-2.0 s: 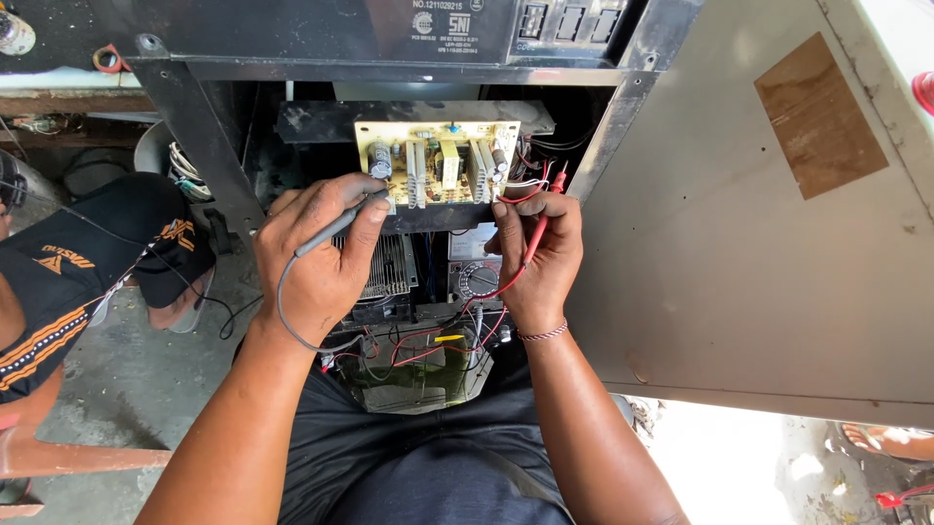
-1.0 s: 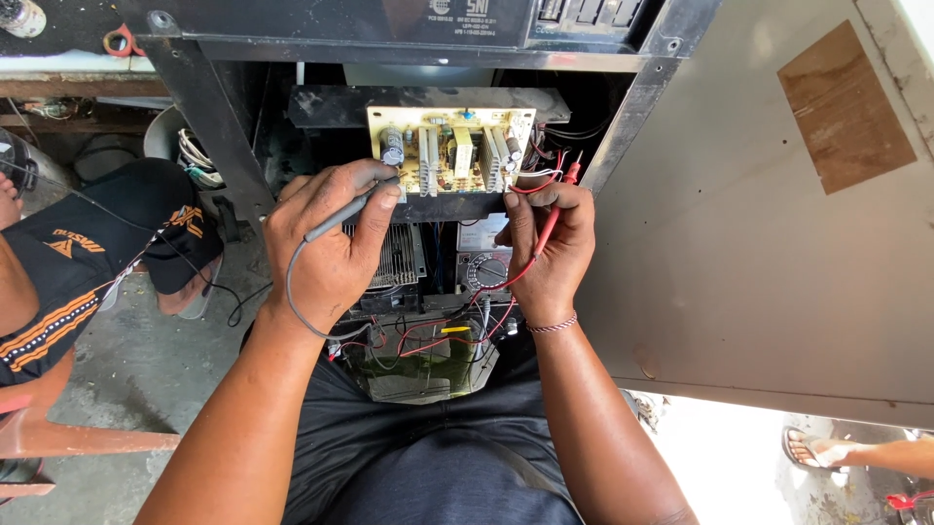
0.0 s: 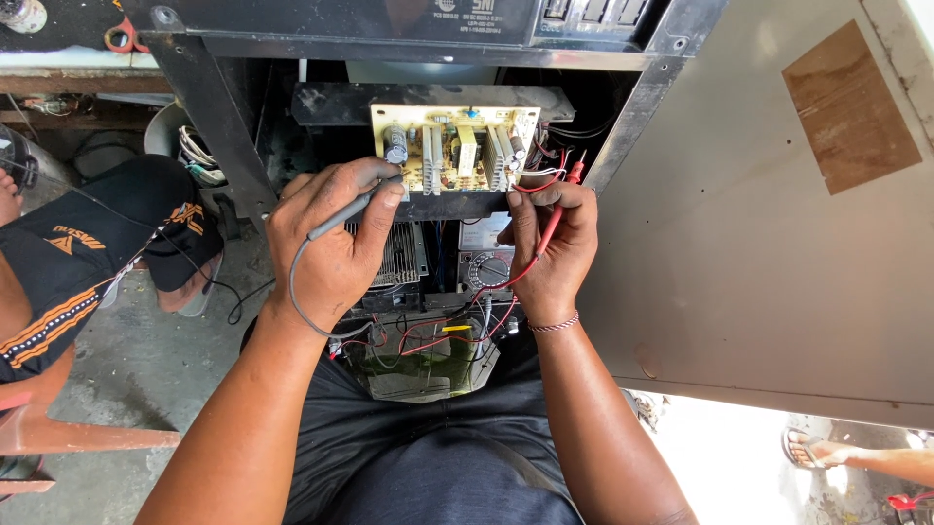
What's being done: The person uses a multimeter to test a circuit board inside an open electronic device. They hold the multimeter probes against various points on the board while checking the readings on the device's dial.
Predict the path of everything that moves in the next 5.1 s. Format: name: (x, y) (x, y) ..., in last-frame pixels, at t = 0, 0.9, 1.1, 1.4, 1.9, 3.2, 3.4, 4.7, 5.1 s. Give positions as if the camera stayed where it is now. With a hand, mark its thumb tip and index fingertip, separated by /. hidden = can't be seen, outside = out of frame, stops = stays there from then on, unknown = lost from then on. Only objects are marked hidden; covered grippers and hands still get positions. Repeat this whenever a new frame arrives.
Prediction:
left hand: (395, 183)/(394, 167) (395, 182)/(393, 167) (393, 182)/(394, 165) (396, 181)/(393, 164) (393, 185)/(392, 165) (385, 199)/(380, 174) (388, 196)/(383, 170) (401, 195)/(393, 172) (397, 183)/(393, 165)

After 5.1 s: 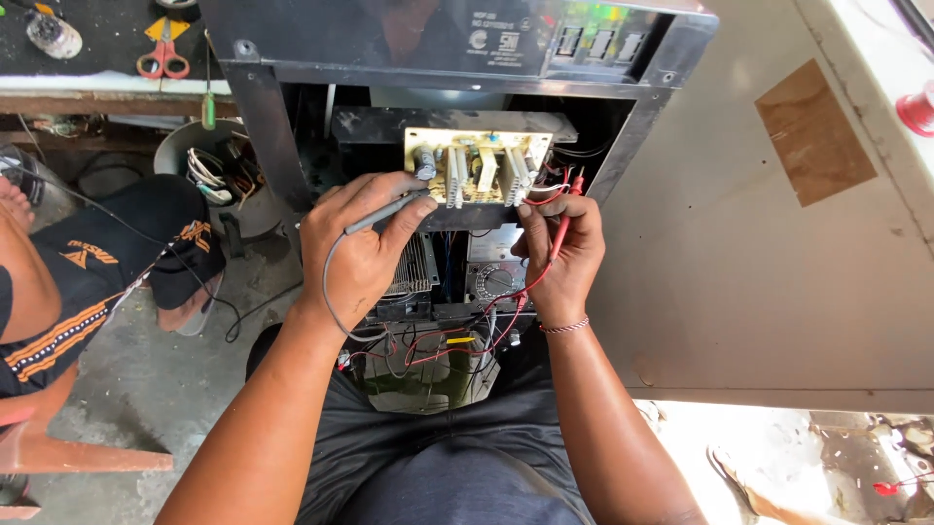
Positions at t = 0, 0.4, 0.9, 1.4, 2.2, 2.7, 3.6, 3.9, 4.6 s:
yellow circuit board: (474, 168) (481, 161) (493, 192) (478, 214) (470, 216) (470, 216) (481, 200) (479, 175) (472, 165)
red multimeter probe: (566, 217) (579, 217) (601, 234) (584, 252) (576, 259) (576, 260) (581, 252) (585, 234) (575, 218)
dark gray multimeter probe: (382, 213) (387, 209) (407, 257) (394, 272) (366, 293) (368, 288) (376, 280) (374, 250) (374, 231)
left hand: (426, 194)/(423, 178) (437, 188)/(435, 172) (457, 244)/(458, 217) (432, 255)/(438, 220) (394, 262)/(412, 234) (415, 262)/(404, 242) (416, 248)/(421, 231) (409, 216)/(410, 203) (406, 201)/(403, 183)
right hand: (527, 205)/(547, 212) (539, 205)/(557, 208) (565, 220)/(579, 218) (549, 240)/(561, 234) (538, 246)/(551, 239) (536, 246)/(552, 240) (538, 240)/(558, 233) (540, 224)/(560, 216) (529, 212)/(553, 206)

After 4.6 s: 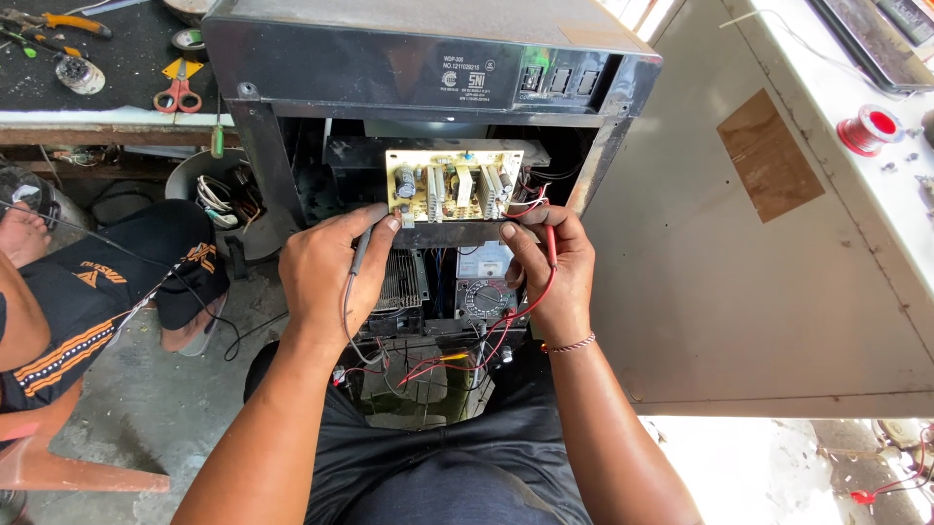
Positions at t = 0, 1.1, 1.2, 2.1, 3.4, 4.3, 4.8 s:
yellow circuit board: (452, 185) (453, 184) (454, 184) (452, 185) (461, 176) (453, 227) (453, 239)
dark gray multimeter probe: (362, 246) (364, 243) (364, 244) (364, 236) (365, 245) (385, 310) (389, 320)
left hand: (391, 218)/(390, 202) (389, 218)/(390, 205) (388, 218)/(389, 205) (387, 219)/(390, 212) (397, 210)/(399, 200) (415, 288)/(416, 277) (427, 303)/(434, 295)
right hand: (506, 228)/(529, 223) (503, 231)/(525, 223) (504, 228)/(526, 221) (507, 216)/(521, 216) (517, 214)/(533, 210) (523, 235)/(536, 227) (523, 240)/(532, 231)

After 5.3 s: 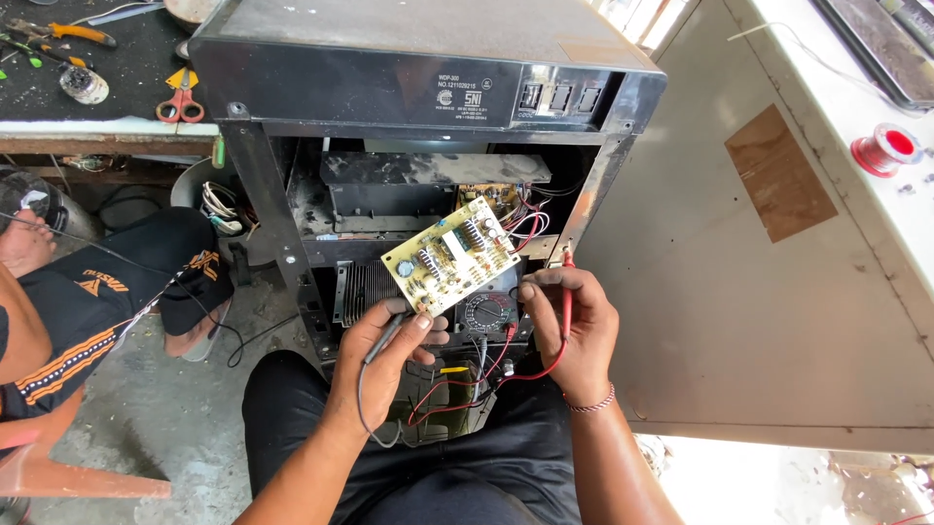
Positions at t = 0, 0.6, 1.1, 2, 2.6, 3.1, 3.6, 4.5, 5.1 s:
yellow circuit board: (451, 258) (450, 255) (458, 224) (469, 207) (461, 203) stops
red multimeter probe: (568, 296) (550, 253) (561, 237) (548, 218) (541, 218) (539, 215) (538, 214) (545, 278) (516, 276)
dark gray multimeter probe: (384, 338) (387, 340) (366, 291) (378, 263) (380, 256) (374, 247) (370, 241) (363, 244) (362, 247)
left hand: (429, 321)/(431, 308) (422, 317)/(423, 295) (401, 273)/(414, 253) (399, 235)/(403, 218) (397, 236)/(399, 215) (390, 241)/(397, 215) (396, 227)/(398, 217) (396, 221)/(396, 224) (399, 221)/(398, 230)
right hand: (529, 288)/(543, 282) (507, 268)/(519, 244) (509, 253)/(537, 231) (511, 229)/(538, 210) (502, 232)/(527, 211) (503, 234)/(524, 208) (505, 229)/(523, 204) (537, 280)/(537, 255) (501, 276)/(508, 263)

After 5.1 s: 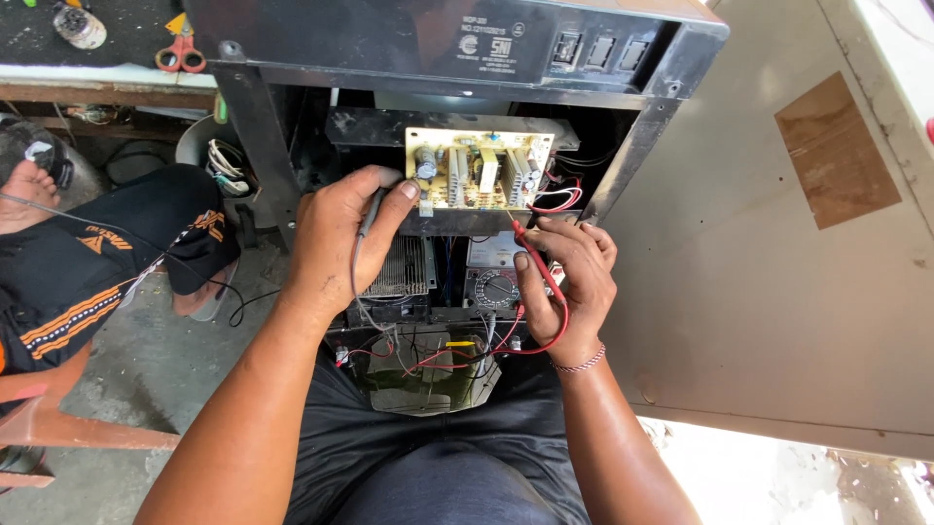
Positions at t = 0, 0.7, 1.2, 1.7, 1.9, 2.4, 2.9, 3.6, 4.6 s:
right hand: (518, 253)/(527, 238) (516, 246)/(522, 232) (517, 245)/(522, 233) (518, 244)/(521, 232) (518, 245)/(521, 232) (520, 246)/(521, 233) (518, 245)/(522, 231) (520, 245)/(523, 231) (521, 276)/(502, 264)

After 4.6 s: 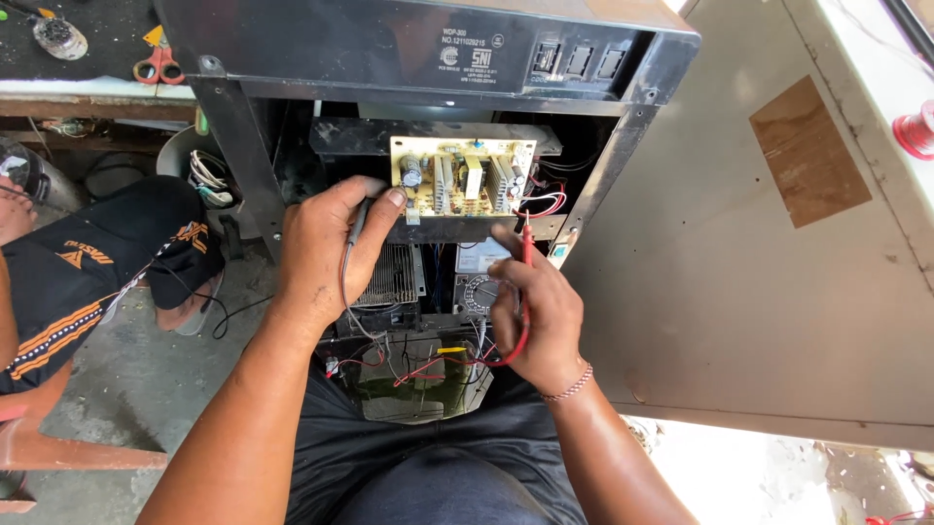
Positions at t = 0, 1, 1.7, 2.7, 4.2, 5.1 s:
red multimeter probe: (527, 262) (516, 241) (516, 246) (570, 320) (622, 512) outside
dark gray multimeter probe: (359, 222) (359, 221) (358, 220) (354, 220) (363, 204) (360, 201)
right hand: (509, 281)/(489, 270) (489, 271)/(481, 245) (489, 272)/(481, 253) (542, 306)/(536, 286) (588, 501)/(590, 481) outside

